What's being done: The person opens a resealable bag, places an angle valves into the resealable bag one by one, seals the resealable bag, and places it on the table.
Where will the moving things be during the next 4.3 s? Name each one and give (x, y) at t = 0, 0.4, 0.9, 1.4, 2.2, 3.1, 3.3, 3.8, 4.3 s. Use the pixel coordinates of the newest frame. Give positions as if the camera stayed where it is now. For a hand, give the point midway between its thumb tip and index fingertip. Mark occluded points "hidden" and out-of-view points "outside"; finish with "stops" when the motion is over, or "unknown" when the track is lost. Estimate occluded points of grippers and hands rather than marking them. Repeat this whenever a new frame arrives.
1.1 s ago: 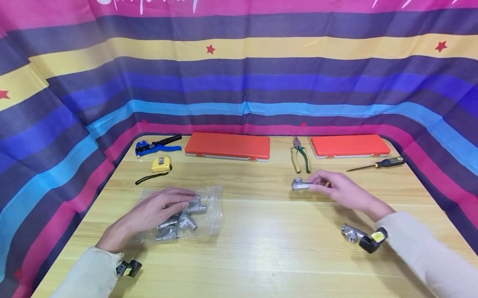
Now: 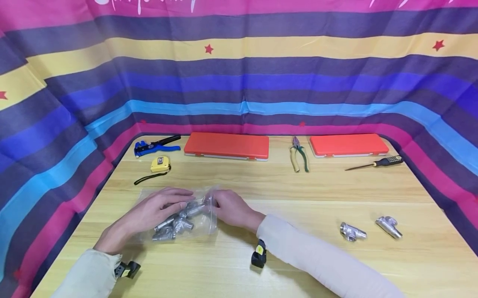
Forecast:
silver angle valve: (388, 226) (388, 226) (388, 226) (388, 226) (367, 208) (224, 203) (210, 206) (200, 204) (201, 204)
right hand: (202, 208) (256, 195) (368, 198) (395, 220) (376, 210) (227, 203) (212, 206) (202, 203) (276, 198)

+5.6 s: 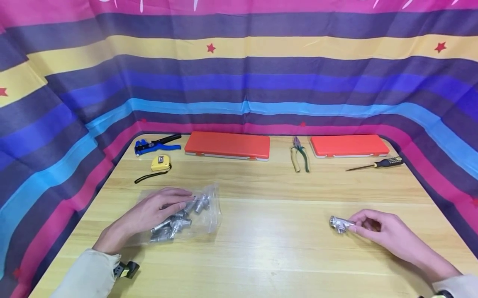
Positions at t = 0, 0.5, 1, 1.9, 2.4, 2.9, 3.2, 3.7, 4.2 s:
clear resealable bag of valves: (181, 215) (181, 216) (180, 216) (182, 217) (181, 218) (180, 218) (185, 219) (229, 204) (267, 180)
silver angle valve: (341, 224) (277, 202) (218, 208) (202, 216) hidden hidden hidden hidden hidden
left hand: (186, 203) (186, 204) (185, 203) (189, 203) (210, 186) (210, 190) (213, 179) (230, 160) (239, 141)
right hand: (352, 228) (285, 206) (223, 211) (207, 233) (204, 242) (207, 242) (224, 230) (277, 197) (308, 152)

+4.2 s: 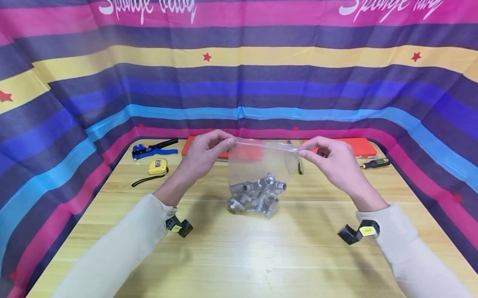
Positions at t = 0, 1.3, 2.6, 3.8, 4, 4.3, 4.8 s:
left hand: (234, 142) (242, 155) (237, 159) stops
right hand: (298, 152) (312, 154) (311, 156) (307, 159) (309, 159) (310, 158) (298, 161)

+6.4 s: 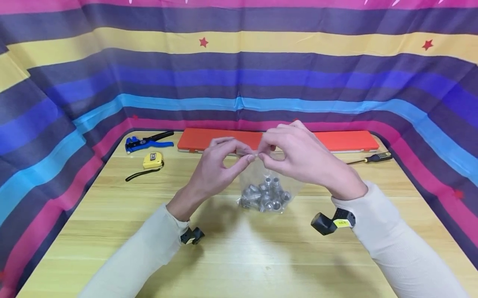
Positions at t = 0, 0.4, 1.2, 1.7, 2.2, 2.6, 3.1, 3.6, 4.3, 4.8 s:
left hand: (252, 156) (248, 156) (239, 156) (239, 156) (240, 155) (238, 156) (246, 158) (236, 155) (237, 153) (240, 163)
right hand: (261, 157) (256, 158) (279, 161) (306, 165) (324, 165) (321, 162) (253, 160) (290, 160) (314, 156) (309, 163)

